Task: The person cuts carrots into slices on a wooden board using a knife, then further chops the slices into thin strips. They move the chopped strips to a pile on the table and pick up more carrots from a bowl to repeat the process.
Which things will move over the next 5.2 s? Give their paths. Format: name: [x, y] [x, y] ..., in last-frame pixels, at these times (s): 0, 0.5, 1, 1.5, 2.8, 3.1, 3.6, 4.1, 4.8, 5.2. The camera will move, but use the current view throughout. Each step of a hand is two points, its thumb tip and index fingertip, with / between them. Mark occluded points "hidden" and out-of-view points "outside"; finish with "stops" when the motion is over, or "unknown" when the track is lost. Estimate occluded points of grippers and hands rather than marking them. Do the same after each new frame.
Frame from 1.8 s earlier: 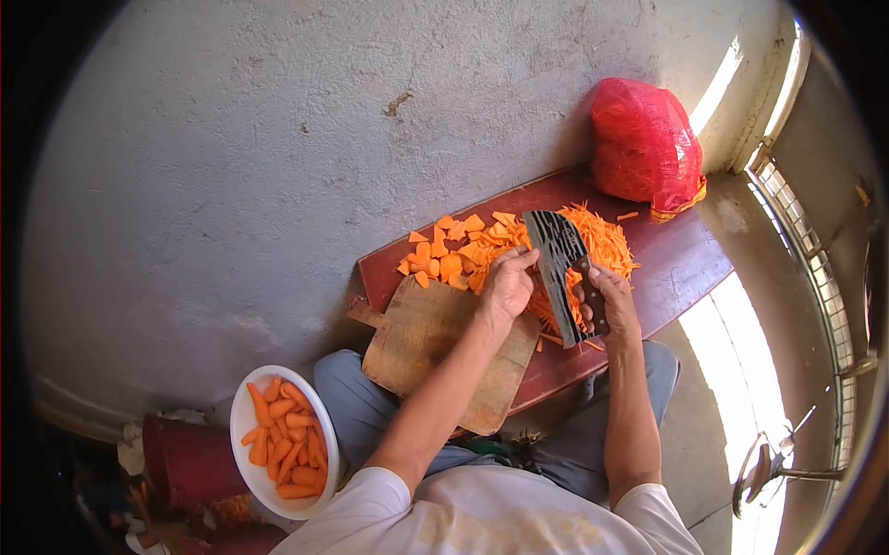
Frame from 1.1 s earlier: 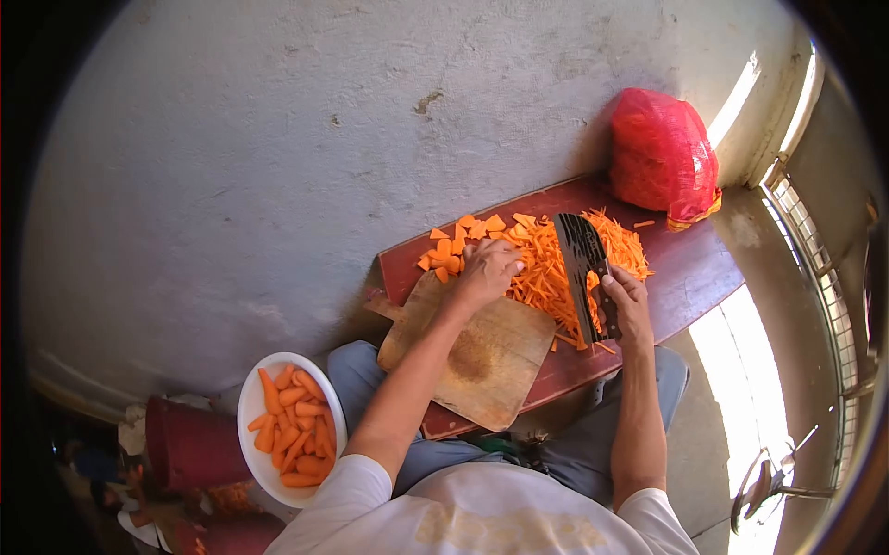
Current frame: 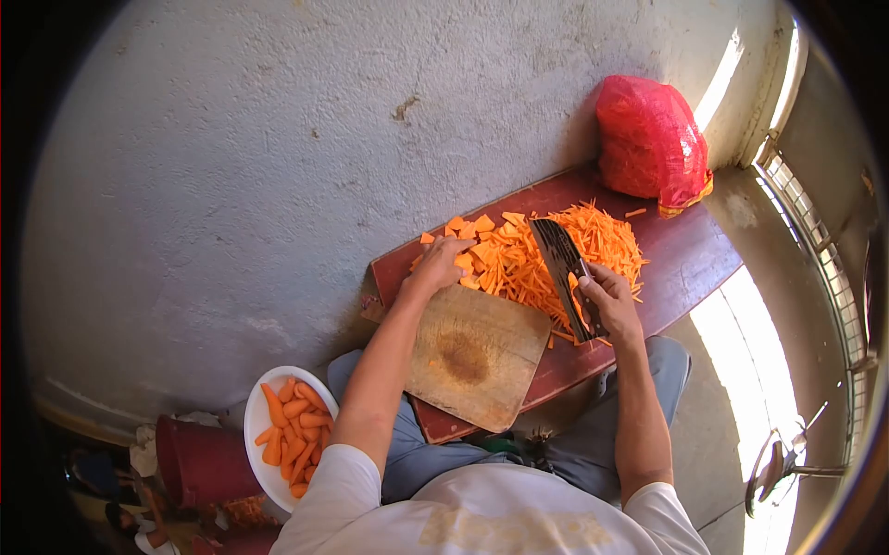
dark cleaver knife: [565, 275] [555, 282] [500, 323] [492, 368] [471, 359] [469, 360] [466, 365] [458, 355] [449, 357] [450, 359]
stack of carrot slices: hidden [466, 304] [467, 342] [463, 351] stops
left hand: [464, 274]/[471, 242] [477, 313]/[481, 284] [466, 358]/[458, 331] [449, 356]/[456, 340] [455, 380]/[468, 360] [454, 373]/[470, 354] [450, 375]/[463, 360] [452, 374]/[459, 367] [444, 376]/[454, 364] [441, 374]/[454, 361]
right hand: [580, 276]/[572, 267] [571, 287]/[560, 277] [521, 342]/[521, 327] [509, 396]/[511, 380] [482, 394]/[487, 376] [479, 396]/[485, 380] [480, 406]/[484, 389] [475, 393]/[476, 372] [463, 391]/[470, 375] [466, 391]/[468, 371]

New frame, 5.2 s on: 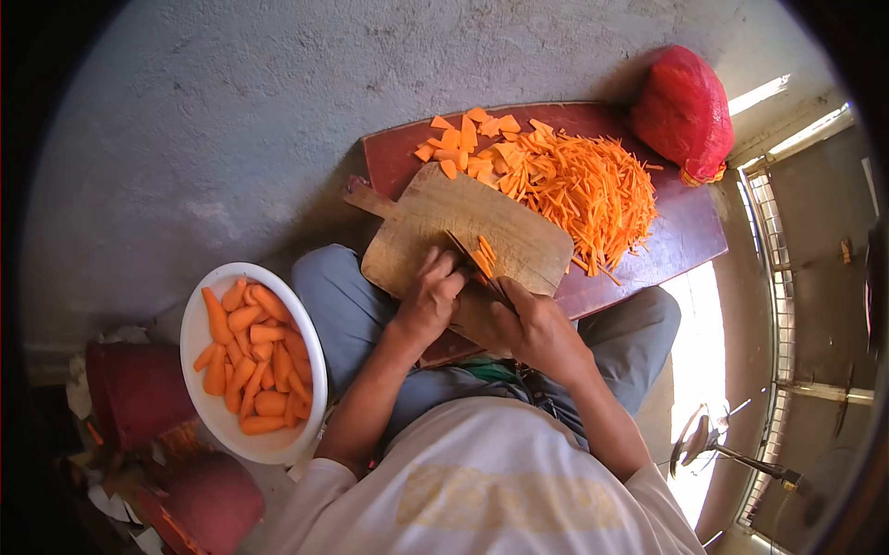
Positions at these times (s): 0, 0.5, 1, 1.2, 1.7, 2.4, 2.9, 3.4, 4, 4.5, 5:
dark cleaver knife: [479, 269] [482, 276] [472, 265] [476, 273] [474, 273] [499, 266] [570, 206] [518, 236] [577, 209] [572, 214] [578, 207]
left hand: [453, 285]/[472, 271] [447, 281]/[471, 267] [444, 285]/[462, 272] [446, 283]/[459, 271] [446, 280]/[455, 275] [450, 272]/[451, 273] [448, 265]/[449, 268] [445, 267]/[447, 267] [570, 206]/[576, 181] [510, 126]/[521, 113] [447, 141]/[443, 122]
right hand: [497, 311]/[498, 286] [503, 317]/[503, 297] [493, 305]/[493, 286] [497, 308]/[495, 289] [493, 307]/[493, 290] [515, 303]/[518, 288] [584, 238]/[581, 231] [546, 263]/[541, 253] [583, 259]/[586, 229] [582, 266]/[585, 236] [586, 256]/[590, 227]

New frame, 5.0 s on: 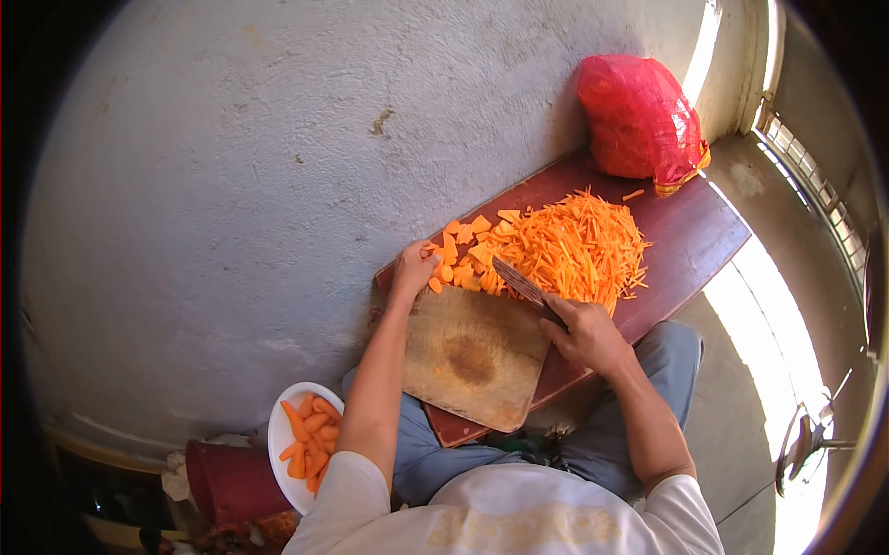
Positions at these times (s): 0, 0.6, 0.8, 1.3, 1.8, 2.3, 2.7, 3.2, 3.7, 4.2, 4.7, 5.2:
dark cleaver knife: [524, 286] [523, 286] [511, 299] [482, 329] [481, 349] [478, 346] [476, 376] [469, 377] [463, 365] [456, 367] [465, 379] [465, 377]
small bunch of carrot slices: hidden [442, 273] [468, 318] [470, 332] [463, 344] [465, 363] stops
left hand: [436, 258]/[430, 243] [446, 263]/[445, 254] [461, 311]/[461, 302] [471, 349]/[462, 329] [465, 359]/[458, 342] [466, 376]/[462, 365] [465, 382]/[470, 364] [463, 386]/[468, 364] [466, 387]/[470, 368] [465, 384]/[472, 365] [467, 387]/[471, 374] [466, 388]/[468, 376]
right hand: [546, 327]/[543, 298] [545, 328]/[544, 302] [537, 337]/[534, 309] [505, 355]/[506, 334] [502, 369]/[504, 356] [501, 369]/[505, 355] [498, 409]/[495, 384] [488, 407]/[487, 384] [486, 399]/[485, 378] [479, 400]/[479, 376] [487, 413]/[483, 386] [482, 407]/[481, 387]

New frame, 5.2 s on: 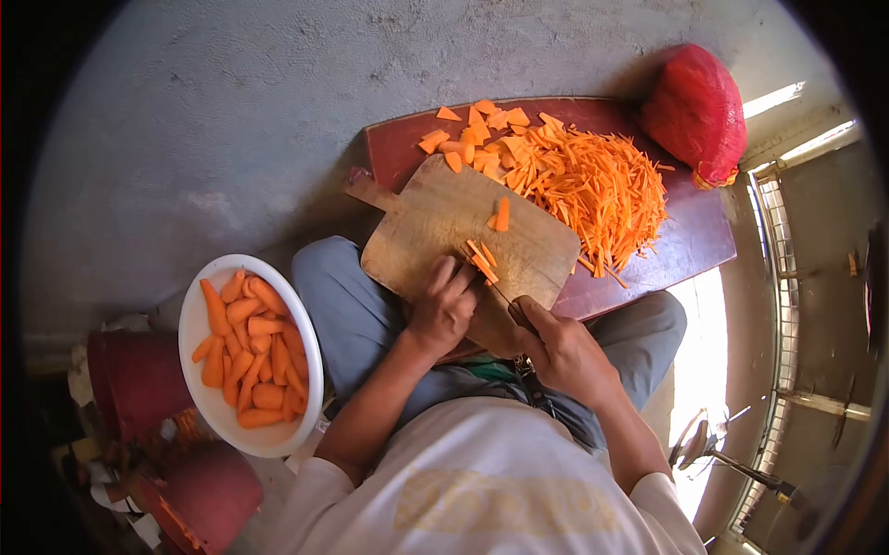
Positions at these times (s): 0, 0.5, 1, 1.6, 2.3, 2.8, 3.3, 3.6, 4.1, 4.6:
dark cleaver knife: [497, 290] [485, 272] [494, 269] [548, 256] [593, 232] [582, 238] [541, 262] [532, 277] [521, 280] [520, 295]
short carrot piece: [493, 222] [493, 222] [493, 222] [514, 213] [510, 202] [499, 225] [487, 253] [487, 250] [486, 261] [491, 261]
long narrow carrot slice: [503, 214] [503, 214] [503, 214] [512, 203] hidden hidden [520, 198] stops
left hand: [480, 300]/[474, 285] [477, 303]/[479, 280] [473, 287]/[479, 276] [461, 273]/[462, 274] [520, 211]/[526, 184] [520, 194]/[518, 194] [483, 259]/[484, 254] [480, 251]/[475, 248] [478, 261]/[483, 258] [470, 284]/[484, 271]
right hand: [517, 333]/[515, 307] [507, 316]/[505, 288] [517, 311]/[516, 287] [570, 298]/[569, 278] [608, 266]/[604, 254] [595, 266]/[584, 249] [557, 306]/[557, 277] [550, 314]/[551, 286] [546, 318]/[541, 295] [536, 355]/[544, 319]

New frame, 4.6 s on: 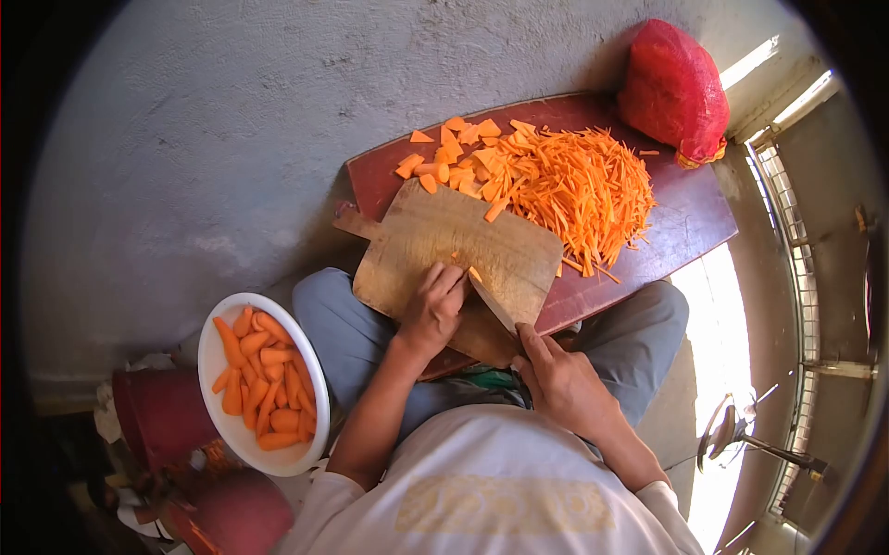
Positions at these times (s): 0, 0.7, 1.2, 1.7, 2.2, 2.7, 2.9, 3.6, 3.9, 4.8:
dark cleaver knife: [496, 305] [484, 291] [476, 279] [474, 285] [465, 276] [485, 267] [469, 293] [570, 237] [550, 245] [485, 279]
long narrow carrot slice: [496, 210] [496, 210] [496, 210] [496, 210] [496, 210] [496, 210] [496, 210] [497, 195] [489, 210] [463, 258]
left hand: [454, 299]/[466, 285] [457, 295]/[467, 274] [449, 289]/[464, 276] [450, 288]/[465, 274] [446, 291]/[460, 280] [448, 279]/[452, 273] [437, 270]/[437, 264] [495, 207]/[498, 190] [484, 228]/[490, 219] [466, 280]/[472, 268]
right hand: [518, 362]/[522, 326] [504, 331]/[504, 307] [502, 322]/[502, 296] [497, 322]/[499, 298] [489, 308]/[492, 288] [508, 304]/[509, 285] [497, 326]/[495, 307] [584, 265]/[579, 258] [563, 283]/[564, 266] [509, 318]/[508, 293]

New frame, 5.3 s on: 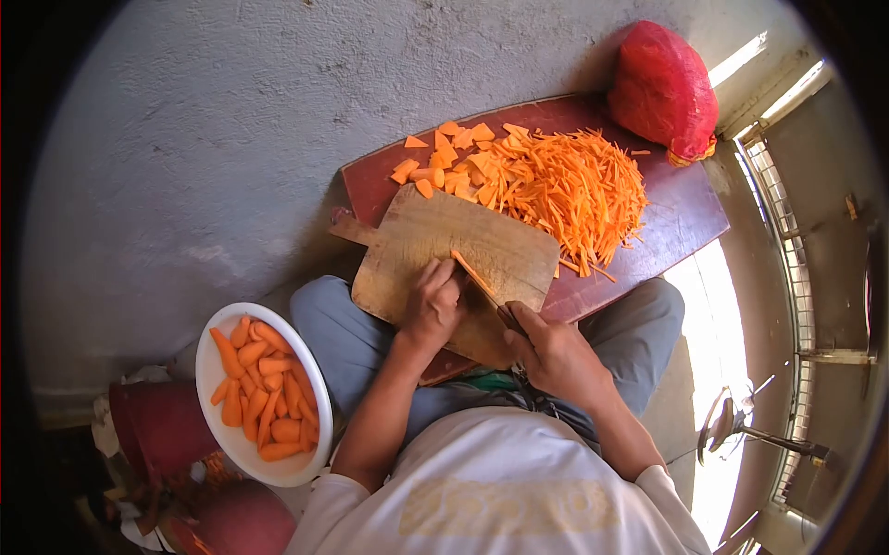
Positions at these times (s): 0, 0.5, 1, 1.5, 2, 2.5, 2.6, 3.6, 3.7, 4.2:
dark cleaver knife: [490, 296] [478, 282] [476, 280] [541, 223] [506, 256] [507, 257] [507, 258] [504, 265] [506, 264] [500, 266]
thick carrot chunks: [406, 171] [406, 171] [406, 171] [406, 171] [416, 163] [426, 157] [414, 148] [414, 169] stops
left hand: [457, 288]/[468, 272] [460, 283]/[468, 270] [450, 279]/[456, 274] [446, 244]/[443, 233] [446, 183]/[434, 164] [445, 165]/[429, 138] [423, 159]/[406, 129] [409, 178]/[421, 164] [411, 181]/[422, 166] [409, 183]/[411, 170]
right hand: [509, 340]/[507, 311] [498, 322]/[497, 296] [502, 311]/[502, 288] [560, 259]/[559, 241] [527, 299]/[524, 279] [528, 300]/[527, 282] [528, 301]/[528, 281] [524, 308]/[522, 280] stops

